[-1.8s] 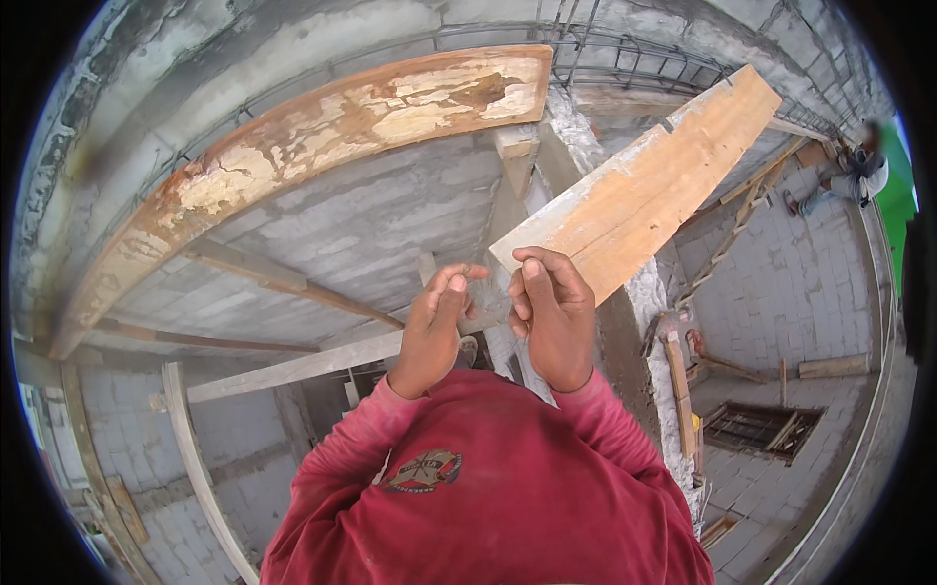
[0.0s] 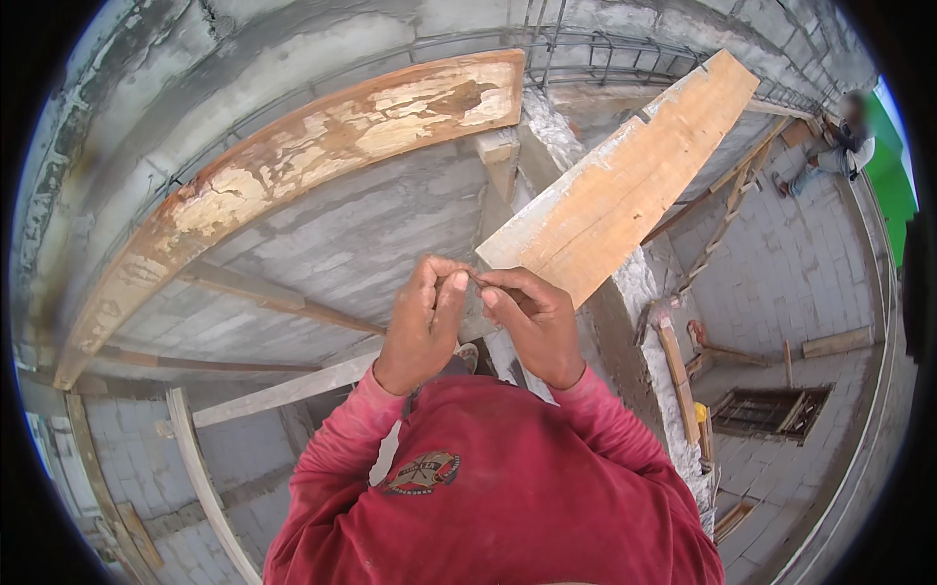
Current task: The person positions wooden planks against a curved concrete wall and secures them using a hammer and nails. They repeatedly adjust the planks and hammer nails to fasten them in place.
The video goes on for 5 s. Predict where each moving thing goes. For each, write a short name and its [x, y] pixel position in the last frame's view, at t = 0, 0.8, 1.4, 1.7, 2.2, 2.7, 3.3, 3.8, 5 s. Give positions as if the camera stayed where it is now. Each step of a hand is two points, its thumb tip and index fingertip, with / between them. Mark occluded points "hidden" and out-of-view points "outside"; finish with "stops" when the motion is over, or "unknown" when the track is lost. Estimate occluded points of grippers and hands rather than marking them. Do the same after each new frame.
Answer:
nail with thin tie wire: [474, 278] [474, 280] [480, 280] [481, 287] [477, 300] [483, 279] [478, 290] [490, 294] [485, 287]
left hand: [461, 277]/[462, 277] [467, 283]/[464, 278] [471, 271]/[481, 281] [469, 274]/[480, 279] [475, 275]/[476, 279] [471, 270]/[472, 289] [467, 285]/[473, 287] [479, 290]/[484, 288] [477, 291]/[484, 269]
right hand: [488, 291]/[483, 281] [484, 302]/[481, 285] [486, 301]/[487, 284] [485, 297]/[491, 279] [487, 312]/[490, 307] [498, 298]/[495, 274] [487, 307]/[496, 296] [501, 303]/[493, 308] [488, 351]/[502, 295]

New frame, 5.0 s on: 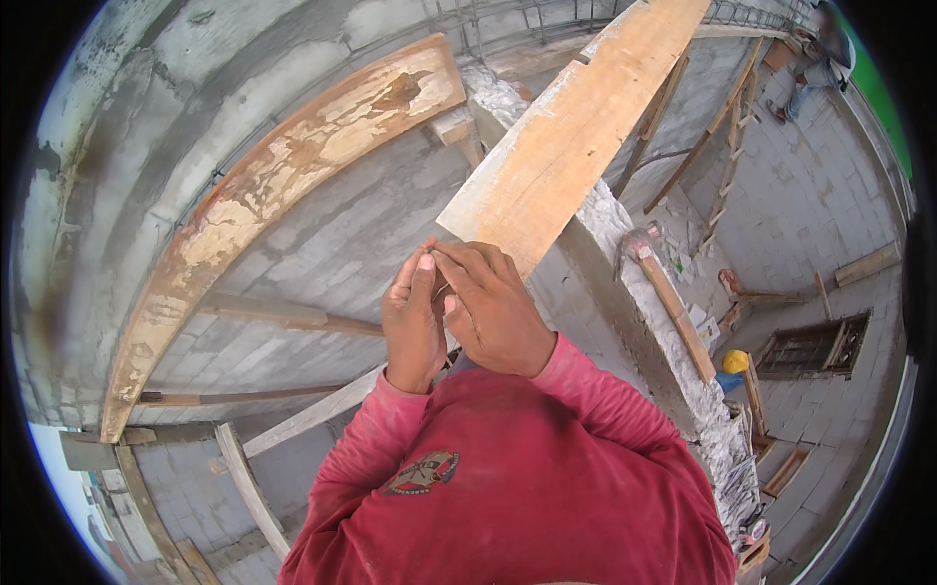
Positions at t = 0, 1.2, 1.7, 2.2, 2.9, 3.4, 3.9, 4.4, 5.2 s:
claw hammer with wooden handle: [663, 290] [672, 259] [469, 61] [431, 44] [424, 31] [436, 30] [422, 27] stops
nail with thin tie wire: [432, 252] [370, 25] [408, 13] [404, 14] [400, 8] [399, 8] [390, 8] stops
left hand: [426, 257]/[438, 239] [371, 24]/[369, 25] [415, 20]/[413, 19] [408, 23]/[409, 22] [408, 21]/[407, 18] [408, 20]/[408, 15] [401, 16]/[402, 12] stops
right hand: [441, 309]/[445, 254] [677, 281]/[687, 277] [463, 85]/[478, 73] [422, 77]/[446, 53] [424, 62]/[444, 35] [427, 66]/[446, 38] [423, 57]/[444, 30] [430, 61]/[446, 33] [425, 55]/[441, 30]

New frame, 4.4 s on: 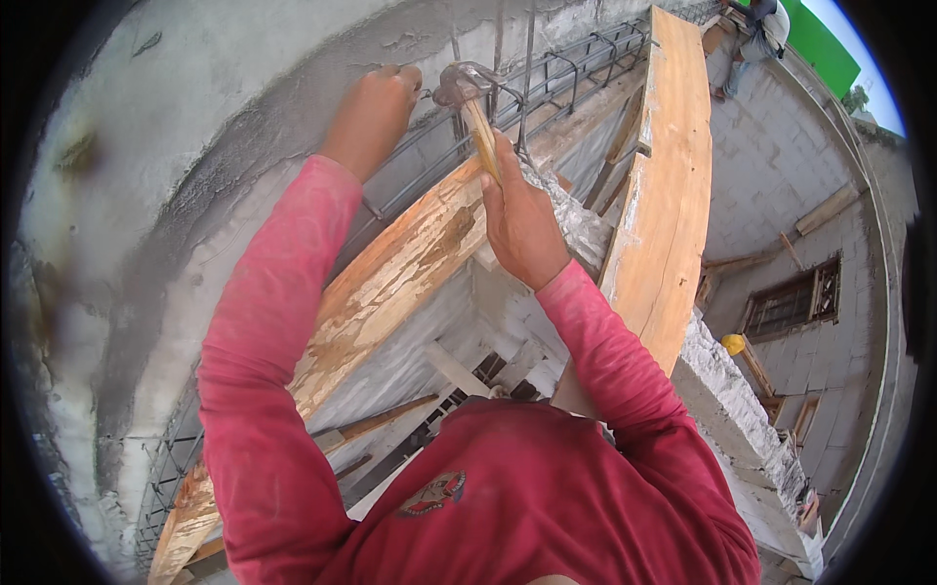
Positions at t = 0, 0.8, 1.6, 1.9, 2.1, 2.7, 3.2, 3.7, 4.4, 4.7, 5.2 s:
light tan wooden plank: [672, 187] [672, 187] [672, 187] [672, 187] [672, 187] [672, 187] [672, 187] [672, 187] [685, 200] [725, 176] [685, 137]
claw hammer with wooden handle: [480, 135] [482, 127] [702, 308] [732, 400] [735, 397] [737, 399] [735, 400] [741, 402] [741, 402] [741, 402] hidden
nail with thin tie wire: [423, 92] [417, 95] [405, 97] [402, 98] [410, 98] [340, 149] stops
left hand: [413, 93]/[408, 89] [410, 97]/[406, 88] [373, 94]/[374, 80] [389, 99]/[387, 92] [394, 105]/[386, 108] [444, 138]/[445, 133] [449, 141]/[442, 130] [464, 147]/[457, 132] [489, 164]/[486, 138] [493, 162]/[484, 138] [486, 194]/[468, 161]
right hand: [492, 184]/[506, 135] [490, 179]/[504, 131] [693, 351]/[714, 315] [734, 425]/[746, 403] [735, 420]/[746, 398] [738, 418]/[747, 395] [732, 420]/[746, 390] [752, 254]/[757, 238] [725, 163]/[715, 175] [754, 137]/[748, 141] [706, 101]/[708, 105]

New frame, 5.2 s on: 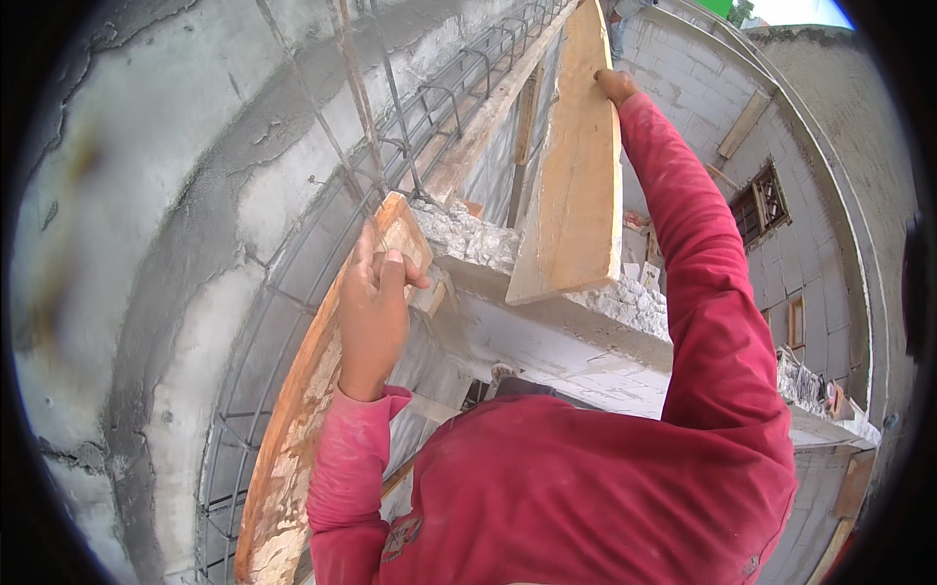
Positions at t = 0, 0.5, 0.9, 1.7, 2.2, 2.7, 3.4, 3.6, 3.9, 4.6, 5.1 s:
light tan wooden plank: [583, 117] [534, 98] [512, 96] [486, 102] [493, 94] [495, 94] [519, 67] [518, 76] [517, 74] [546, 90] [508, 88]
left hand: [395, 254]/[371, 225] [496, 269]/[452, 204] [480, 163]/[456, 160] [459, 146]/[434, 142] [455, 141]/[423, 136] [453, 144]/[425, 138] [452, 143]/[428, 136] [455, 142]/[432, 137] [453, 152]/[431, 149] [484, 169]/[465, 161] [453, 155]/[432, 149]
right hand: [594, 74]/[596, 77] [538, 67]/[546, 64] [505, 55]/[515, 56] [504, 67]/[514, 84] [511, 62]/[518, 83] [512, 68]/[521, 88] [506, 71]/[517, 91] [505, 75]/[515, 94] [504, 73]/[517, 89] [556, 85]/[537, 99] [512, 71]/[517, 89]

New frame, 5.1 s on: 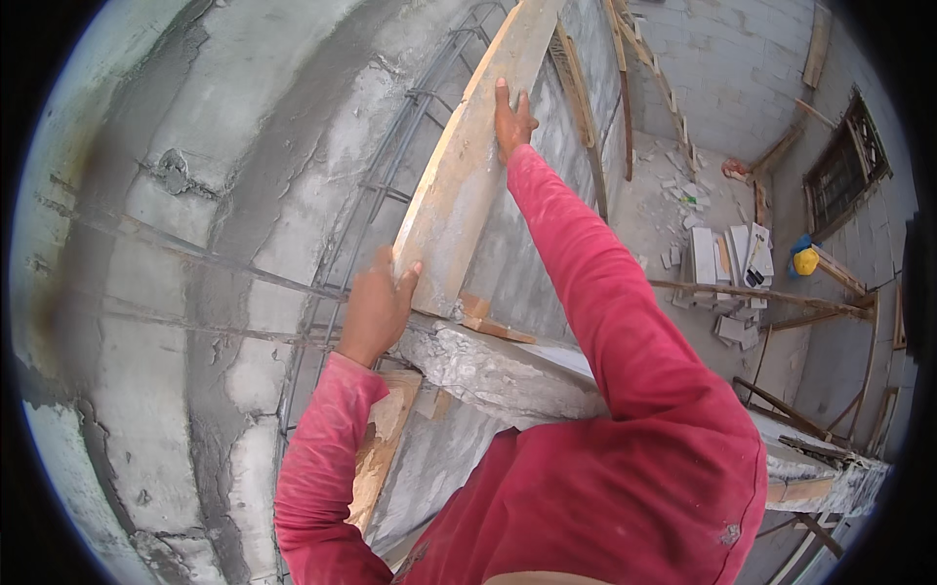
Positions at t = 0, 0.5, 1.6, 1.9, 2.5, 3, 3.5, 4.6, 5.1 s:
light tan wooden plank: [480, 124] [480, 125] [482, 108] [477, 113] [481, 118] [475, 121] [480, 118] [452, 108] [421, 144]
left hand: [414, 264]/[396, 256] [416, 273]/[395, 256] [396, 282]/[377, 272] [411, 265]/[389, 248] [419, 255]/[397, 242] [418, 258]/[398, 240] [416, 259]/[395, 240] [388, 225]/[369, 210] [383, 223]/[366, 197]
right hand: [496, 82]/[524, 93] [504, 83]/[526, 92] [487, 87]/[519, 94] [488, 84]/[522, 90] [499, 76]/[523, 82] [499, 75]/[524, 83] [503, 76]/[524, 85] [467, 52]/[510, 41] [571, 470]/[572, 462]

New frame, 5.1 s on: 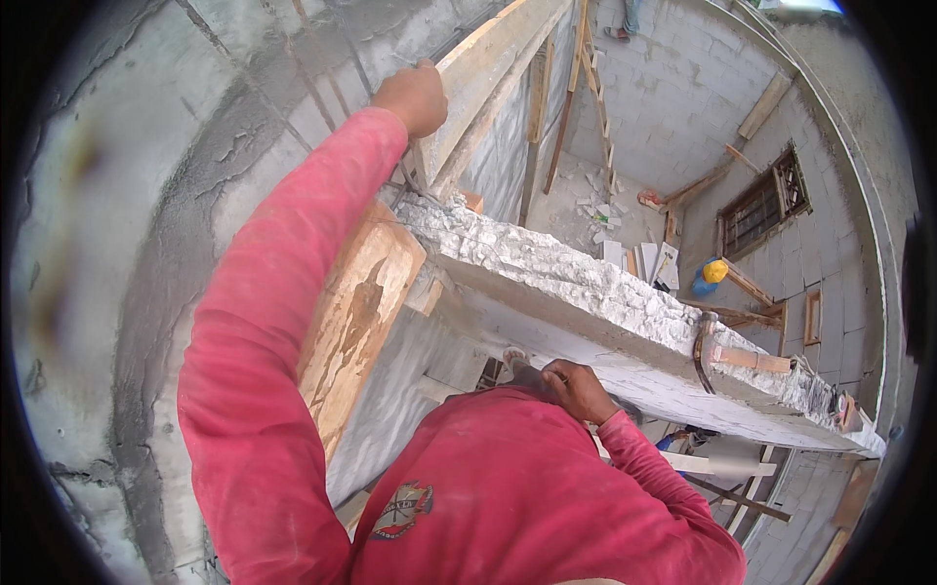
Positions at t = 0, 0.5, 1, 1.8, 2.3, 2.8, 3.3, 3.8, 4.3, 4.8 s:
light tan wooden plank: [490, 51] [496, 67] [485, 72] [484, 71] [489, 72] [495, 64] [498, 67] [508, 46] [510, 37] [528, 43]
plain steel nail: hidden hidden hidden hidden hidden hidden [594, 378] [555, 184] [464, 93] [459, 91]
left hand: [433, 99]/[415, 81] [435, 96]/[416, 79] [427, 96]/[406, 81] [423, 99]/[403, 77] [428, 99]/[411, 75] [425, 98]/[423, 67] [425, 99]/[444, 91] [428, 98]/[446, 97] [438, 104]/[450, 99] [441, 90]/[440, 96]

